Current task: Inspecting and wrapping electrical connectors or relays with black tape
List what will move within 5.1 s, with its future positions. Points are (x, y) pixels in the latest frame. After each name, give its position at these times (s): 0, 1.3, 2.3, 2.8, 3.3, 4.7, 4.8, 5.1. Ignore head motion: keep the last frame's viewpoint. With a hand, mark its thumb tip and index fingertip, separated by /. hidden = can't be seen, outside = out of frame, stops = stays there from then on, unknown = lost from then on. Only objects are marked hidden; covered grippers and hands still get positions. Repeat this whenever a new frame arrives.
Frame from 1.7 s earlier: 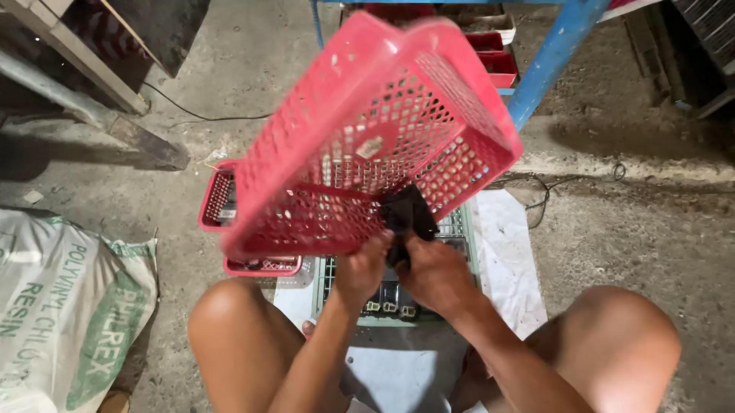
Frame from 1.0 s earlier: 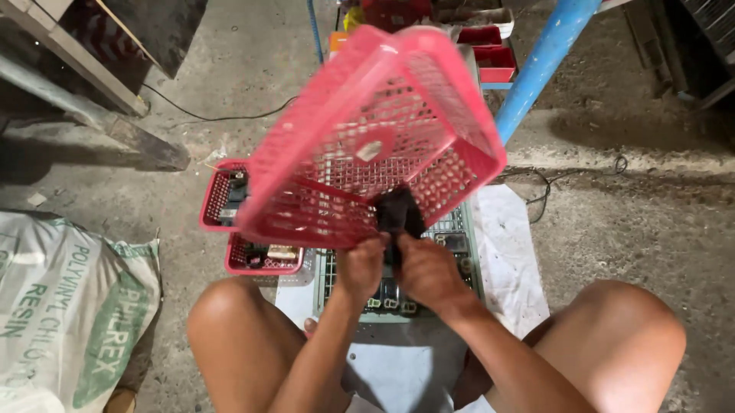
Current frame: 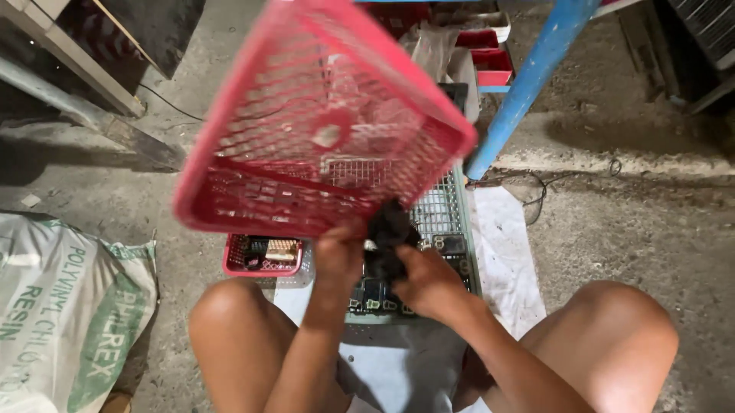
empty red plastic basket: (327, 128) (411, 150) (419, 146) (407, 169) (408, 169) (399, 169) stops
black cloth rag: (390, 235) (516, 216) (519, 200) (483, 206) (472, 209) (453, 193) (454, 194) (451, 204)
black module with pale green connector: hidden hidden hidden hidden (391, 253) (387, 248) (388, 248) (396, 239)
left hand: (353, 234)/(341, 211) (333, 217)/(341, 224) (308, 202)/(306, 186) (336, 220)/(328, 215) (345, 218)/(341, 212) (383, 254)/(379, 236) (378, 255)/(378, 235) (389, 248)/(389, 227)
right hand: (397, 288)/(397, 254) (499, 213)/(501, 239) (502, 198)/(499, 200) (469, 212)/(465, 213) (461, 216)/(463, 213) (439, 184)/(437, 188) (444, 192)/(449, 192) (444, 208)/(447, 203)

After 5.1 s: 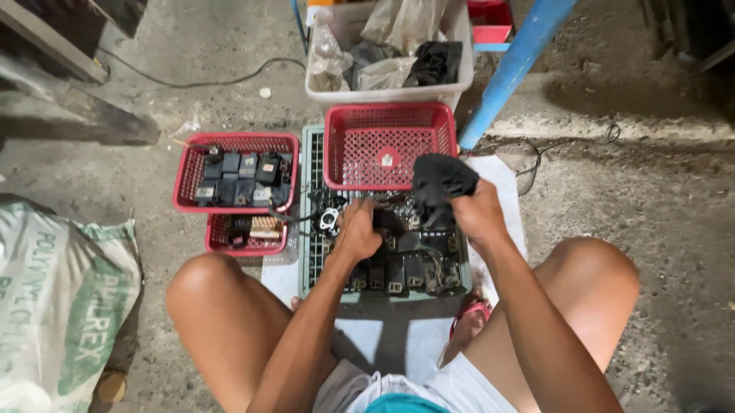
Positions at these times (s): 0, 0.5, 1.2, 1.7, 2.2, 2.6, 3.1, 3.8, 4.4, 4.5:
black cloth rag: (441, 184) (454, 157) (407, 196) (444, 212) (418, 219) (429, 218) (444, 210) (384, 253) (378, 241) (377, 243)
black module with pale green connector: (384, 220) (431, 242) (381, 222) (386, 215) (397, 243) (416, 232) (388, 213) (378, 222) (370, 213) (366, 213)
left hand: (377, 230)/(376, 207) (428, 276)/(417, 229) (406, 240)/(386, 177) (400, 244)/(390, 194) (419, 254)/(422, 207) (422, 254)/(403, 208) (365, 219)/(378, 177) (346, 202)/(385, 190) (335, 198)/(371, 185) (332, 195)/(367, 180)
right hand: (434, 189)/(437, 183) (500, 141)/(459, 135) (439, 259)/(432, 219) (509, 216)/(432, 198) (449, 218)/(424, 215) (473, 192)/(425, 205) (472, 226)/(440, 215) (368, 293)/(378, 282) (368, 277)/(372, 261) (373, 278)/(378, 259)

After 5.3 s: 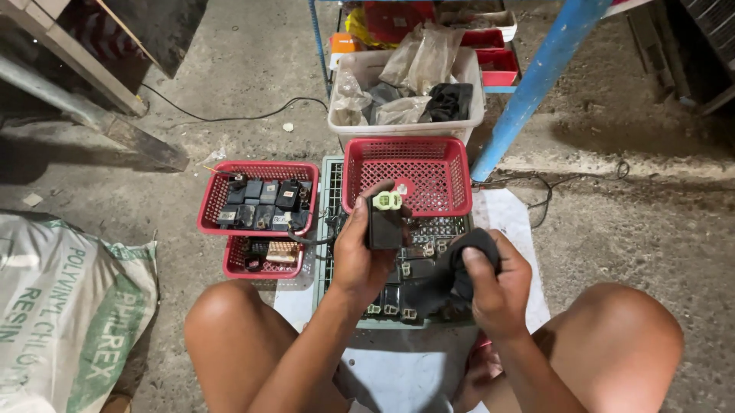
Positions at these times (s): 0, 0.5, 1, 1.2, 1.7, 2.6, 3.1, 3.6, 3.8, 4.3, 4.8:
black cloth rag: (455, 273) (423, 262) (424, 253) (424, 257) (423, 249) (431, 262) (424, 262) (420, 253) (411, 259) (423, 258) (438, 272)
black module with pale green connector: (386, 221) (400, 229) (404, 232) (396, 230) (396, 228) (411, 240) (386, 216) (386, 225) (382, 230) stops
left hand: (360, 198)/(391, 181) (371, 202)/(409, 198) (374, 202)/(411, 201) (369, 202)/(403, 199) (370, 202)/(397, 204) (389, 214)/(412, 216) (355, 187)/(384, 179) (359, 189)/(393, 187) (362, 197)/(385, 199) (365, 202)/(386, 204) (359, 192)/(384, 194)
right hand: (471, 256)/(459, 249) (409, 266)/(420, 247) (416, 242)/(425, 230) (406, 257)/(416, 244) (408, 252)/(420, 240) (428, 219)/(430, 202) (403, 261)/(412, 240) (408, 238)/(409, 229) (401, 246)/(400, 238) (406, 250)/(400, 245) (446, 245)/(437, 235)

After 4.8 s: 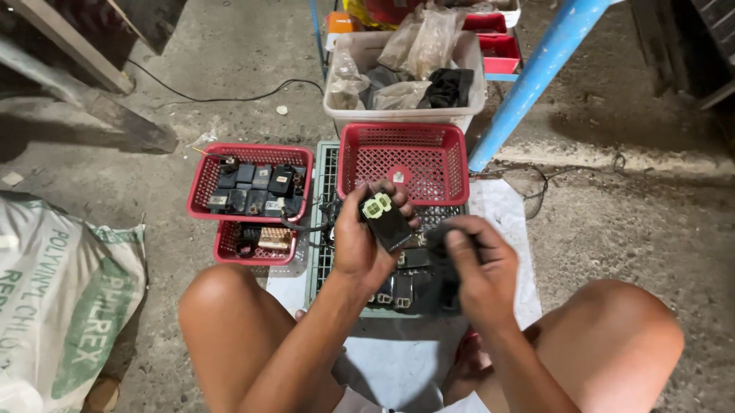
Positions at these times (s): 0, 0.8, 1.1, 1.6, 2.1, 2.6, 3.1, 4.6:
black cloth rag: (443, 264) (431, 260) (447, 244) (460, 239) (457, 238) (451, 248) (457, 249) (460, 270)
black module with pale green connector: (386, 221) (400, 222) (418, 220) (421, 218) (417, 218) (423, 218) (426, 217) (401, 195)
left hand: (363, 181)/(390, 184) (374, 201)/(403, 200) (392, 201)/(413, 193) (395, 205)/(417, 191) (387, 201)/(412, 189) (390, 208)/(411, 195) (401, 216)/(408, 204) (392, 193)/(394, 182)
right hand: (452, 237)/(443, 227) (410, 254)/(412, 237) (429, 235)/(424, 230) (444, 231)/(444, 214) (436, 233)/(429, 220) (425, 240)/(421, 232) (438, 235)/(439, 232) (457, 252)/(468, 246)

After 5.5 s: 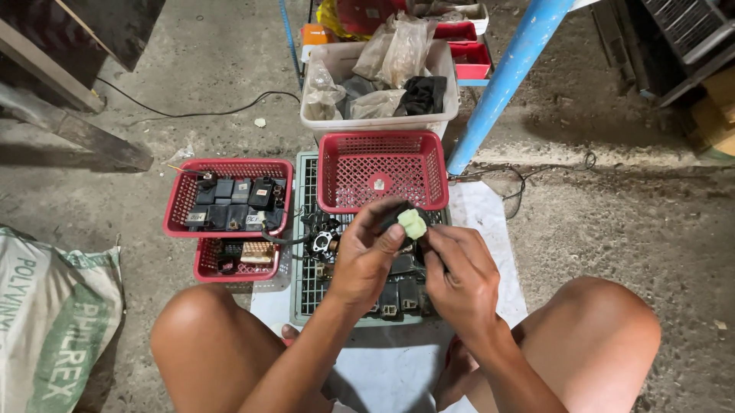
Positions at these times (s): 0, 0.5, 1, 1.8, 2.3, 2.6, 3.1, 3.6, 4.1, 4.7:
black cloth rag: (427, 252) (444, 262) (429, 269) (425, 274) (432, 299) (443, 297) (443, 295) (453, 294) (457, 291) (447, 294)
black module with pale green connector: (404, 224) (409, 224) (381, 204) (370, 237) (395, 249) (406, 248) (407, 252) (413, 261) (416, 266) (410, 261)
left hand: (405, 225)/(402, 194) (417, 237)/(402, 215) (372, 203)/(375, 192) (330, 197)/(388, 217) (372, 211)/(404, 236) (407, 266)/(419, 216) (404, 261)/(426, 235) (413, 273)/(429, 249) (411, 285)/(433, 259) (420, 278)/(429, 250)
right hand: (432, 242)/(423, 231) (426, 253)/(430, 251) (426, 270)/(439, 264) (432, 264)/(424, 245) (420, 271)/(419, 268) (427, 262)/(424, 256) (434, 265)/(427, 259) (443, 258)/(437, 252) (448, 253)/(443, 250) (455, 233)/(445, 242)

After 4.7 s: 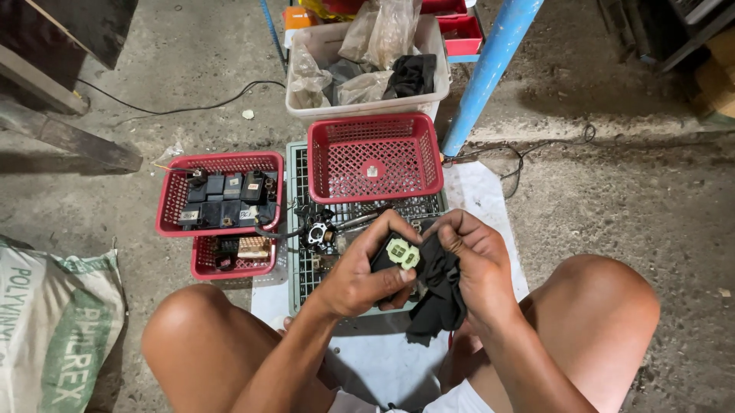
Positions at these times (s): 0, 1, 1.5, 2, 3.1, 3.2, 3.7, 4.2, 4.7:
black cloth rag: (439, 287) (432, 279) (443, 283) (446, 273) (441, 266) (437, 265) (459, 232) (387, 249) (385, 245)
black module with pale green connector: (397, 256) (388, 232) (400, 250) (406, 259) (405, 256) (401, 257) (384, 226) (364, 218) (367, 226)
left hand: (409, 273)/(417, 243) (380, 242)/(398, 204) (398, 269)/(419, 233) (409, 273)/(423, 241) (411, 267)/(420, 240) (413, 270)/(421, 240) (362, 211)/(386, 187) (340, 202)/(367, 176) (349, 210)/(373, 195)
right hand: (443, 224)/(434, 233) (420, 260)/(410, 245) (430, 251)/(429, 243) (436, 240)/(434, 236) (439, 232)/(445, 233) (445, 227)/(448, 232) (491, 206)/(487, 213) (373, 262)/(370, 243) (381, 252)/(382, 229)

